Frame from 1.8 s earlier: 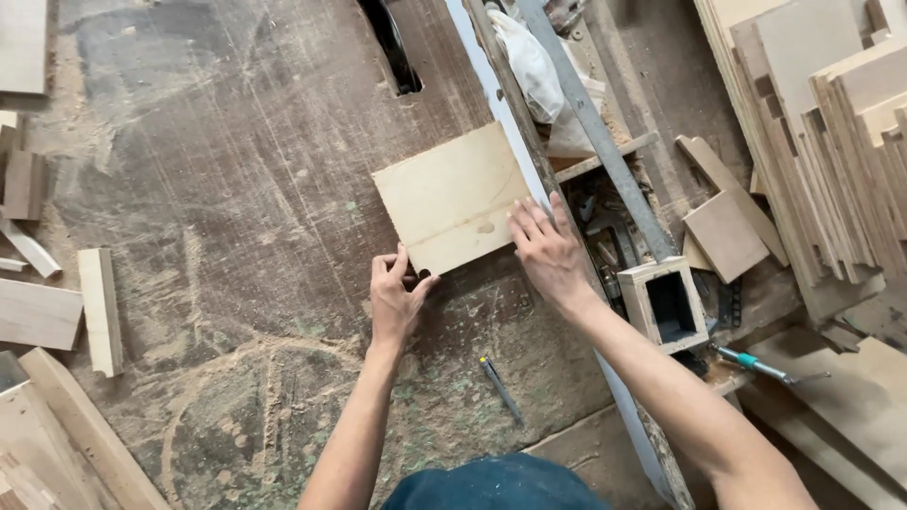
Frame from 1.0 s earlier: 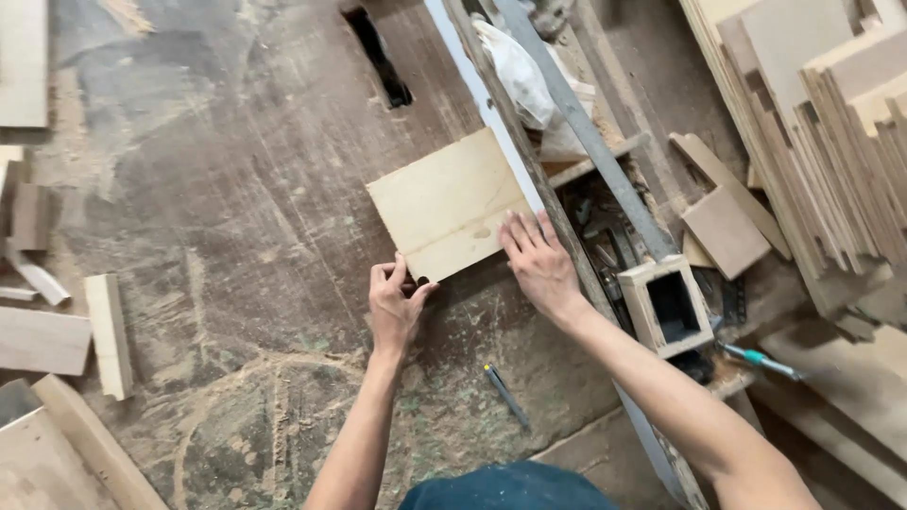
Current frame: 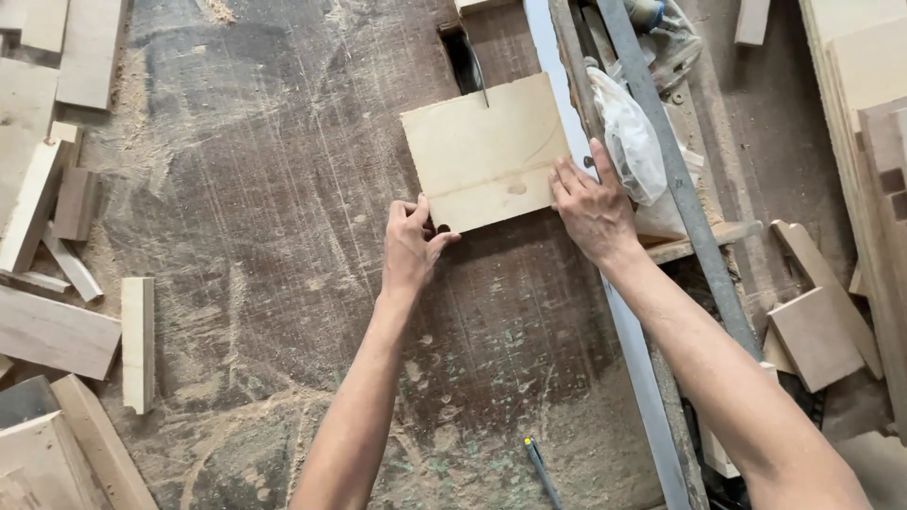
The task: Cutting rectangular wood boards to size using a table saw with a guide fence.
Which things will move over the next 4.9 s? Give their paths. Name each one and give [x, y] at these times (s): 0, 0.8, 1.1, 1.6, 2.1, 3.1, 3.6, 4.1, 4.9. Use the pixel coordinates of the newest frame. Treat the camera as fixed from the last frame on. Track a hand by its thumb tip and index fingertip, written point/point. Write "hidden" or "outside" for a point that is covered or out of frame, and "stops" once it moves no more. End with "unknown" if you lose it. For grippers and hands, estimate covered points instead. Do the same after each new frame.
plywood board with a brown streak: [486, 153] [466, 84] [458, 61] [423, 47] [389, 184] [545, 222] [526, 166] [518, 134] [504, 77]
small rectangular plywood block: hidden hidden hidden [483, 3] outside outside stops
small rectangular plywood block: [479, 4] [479, 4] outside outside hidden hidden hidden hidden hidden
left hand: [455, 238]/[424, 198] [432, 170]/[402, 129] [428, 146]/[398, 111] [418, 93]/[383, 73] [370, 217]/[342, 194] [535, 299]/[512, 247] [514, 236]/[492, 185] [471, 220]/[448, 181] [409, 113]/[398, 96]
right hand: [557, 204]/[555, 174] [538, 134]/[533, 99] [538, 99]/[526, 77] [520, 62]/[515, 38] outside [583, 283]/[579, 256] [567, 224]/[560, 192] [558, 192]/[550, 159] [536, 134]/[531, 98]

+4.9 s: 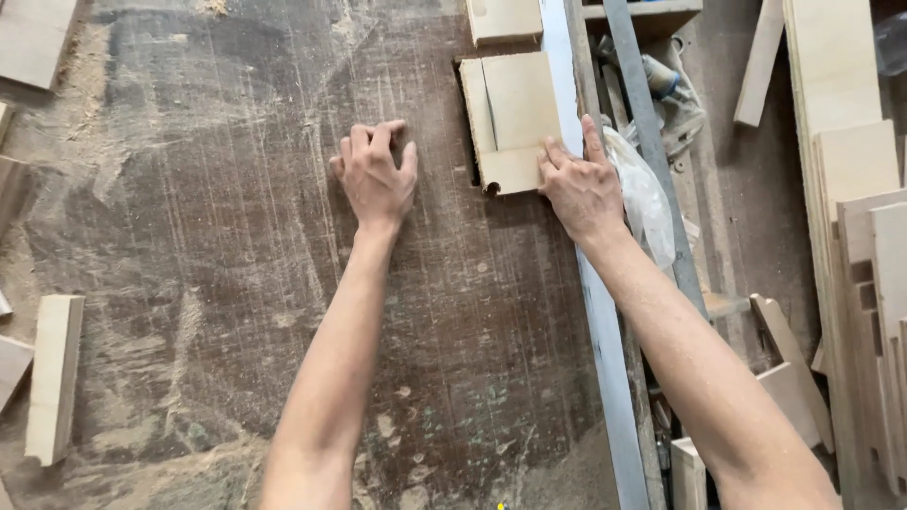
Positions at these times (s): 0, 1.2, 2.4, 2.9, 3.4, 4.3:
plywood board with a brown streak: [513, 122] [507, 22] stops
left hand: [411, 146]/[402, 128] outside outside unknown
right hand: [539, 185]/[540, 150] [525, 67]/[529, 61] unknown

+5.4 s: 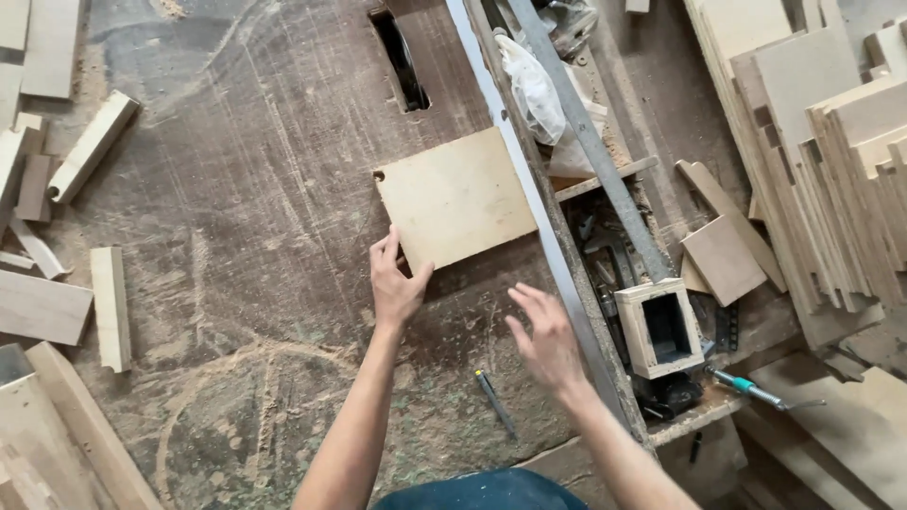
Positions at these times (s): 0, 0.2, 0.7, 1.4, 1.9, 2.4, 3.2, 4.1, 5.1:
plywood board with a corner hole: [456, 201] [454, 202] [435, 172] [422, 126] [405, 86] [389, 51] [334, 46] [479, 199] [450, 119]
left hand: [431, 270]/[391, 230] [436, 273]/[394, 228] [423, 242]/[383, 194] [410, 199]/[368, 151] [394, 162]/[350, 111] [381, 122]/[335, 75] [340, 114]/[313, 62] [484, 268]/[464, 226] [447, 189]/[435, 144]
right hand: [505, 318]/[506, 292] [508, 268]/[506, 237] [495, 210]/[488, 176] [478, 168]/[473, 131] [463, 129]/[456, 91] [447, 100]/[439, 53] [424, 41]/outside [504, 247]/[494, 218] [480, 173]/[474, 137]

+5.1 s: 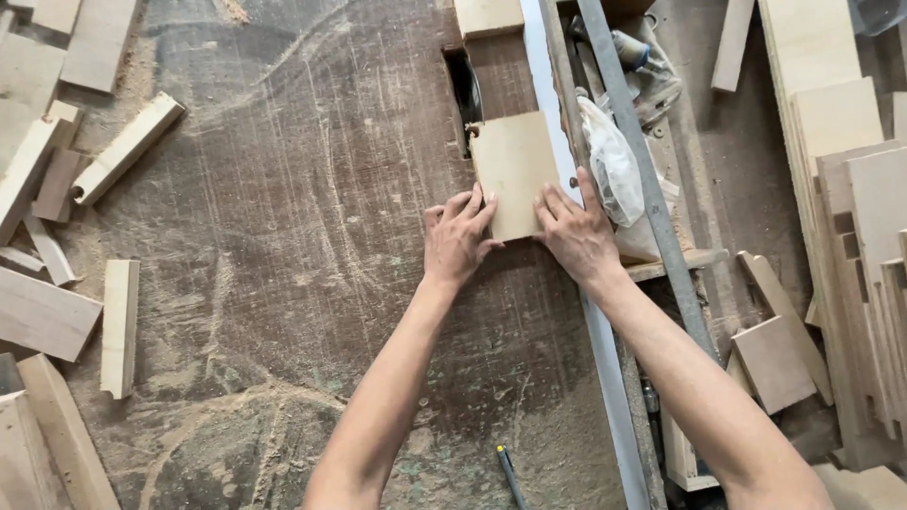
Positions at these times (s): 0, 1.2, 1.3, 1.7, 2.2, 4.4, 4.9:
plywood board with a corner hole: [513, 176] [498, 104] [499, 100] [498, 87] [501, 79] [484, 13] [484, 13]
narrow notched plywood strip: hidden hidden hidden [466, 99] [469, 89] [184, 137] [184, 137]
small rectangular plywood block: [489, 14] [489, 14] [489, 14] outside outside outside outside
left hand: [497, 248]/[493, 200] [385, 169]/[379, 152] [395, 157]/[389, 143] [444, 45]/[435, 46] [455, 33]/[451, 27] outside outside
right hand: [536, 238]/[537, 201] [517, 165]/[520, 128] [516, 159]/[518, 122] [518, 151]/[519, 108] [515, 141]/[521, 103] unknown

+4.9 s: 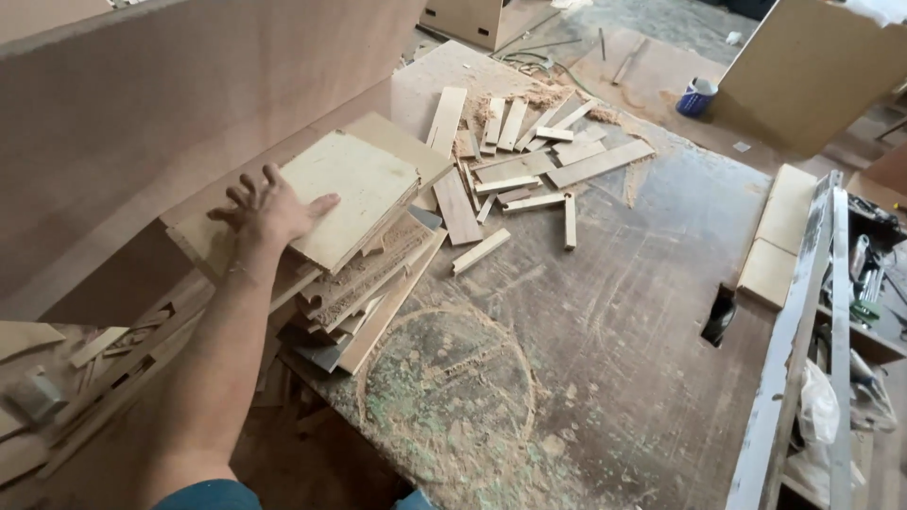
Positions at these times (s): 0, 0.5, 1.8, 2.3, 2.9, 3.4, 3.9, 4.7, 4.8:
pale plywood board with notched corners: [344, 195] [391, 269] [671, 405] [683, 425] [703, 386] [710, 351] [713, 334] [723, 305] [723, 302]
left hand: [342, 199]/[268, 176] [358, 305]/[322, 333] [660, 447]/[647, 451] [613, 459]/[611, 413] [630, 413]/[632, 376] [646, 375]/[646, 340] [652, 357]/[651, 324] [672, 323]/[665, 295] [675, 319]/[667, 291]

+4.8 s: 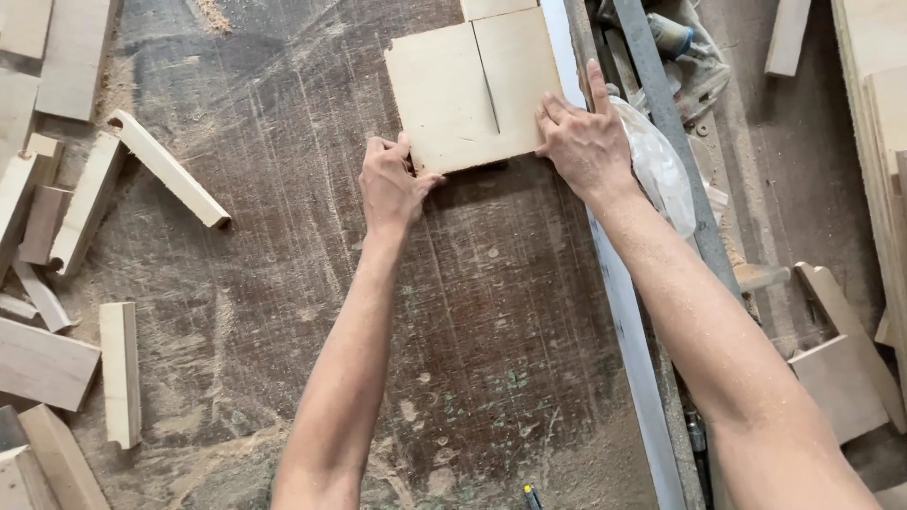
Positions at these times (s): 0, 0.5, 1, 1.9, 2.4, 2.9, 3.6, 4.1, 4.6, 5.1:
plywood board with a corner hole: [497, 7] outside outside outside outside outside outside hidden hidden hidden
pale plywood board with notched corners: [475, 92] [434, 60] [429, 63] [401, 120] [348, 182] [522, 368] [583, 325] [552, 219] [538, 172] [532, 141]
small rectangular plywood block: hidden [504, 26] outside outside stops
left hand: [443, 176]/[402, 139] [426, 143]/[398, 73] [412, 174]/[373, 107] [416, 182]/[354, 137] [387, 212]/[327, 177] [519, 403]/[486, 367] [547, 387]/[540, 342] [525, 295]/[515, 248] [513, 253]/[502, 207] [514, 222]/[506, 207]
right hand: [529, 147]/[544, 104] [524, 105]/[531, 64] outside [621, 398]/[654, 443] unknown

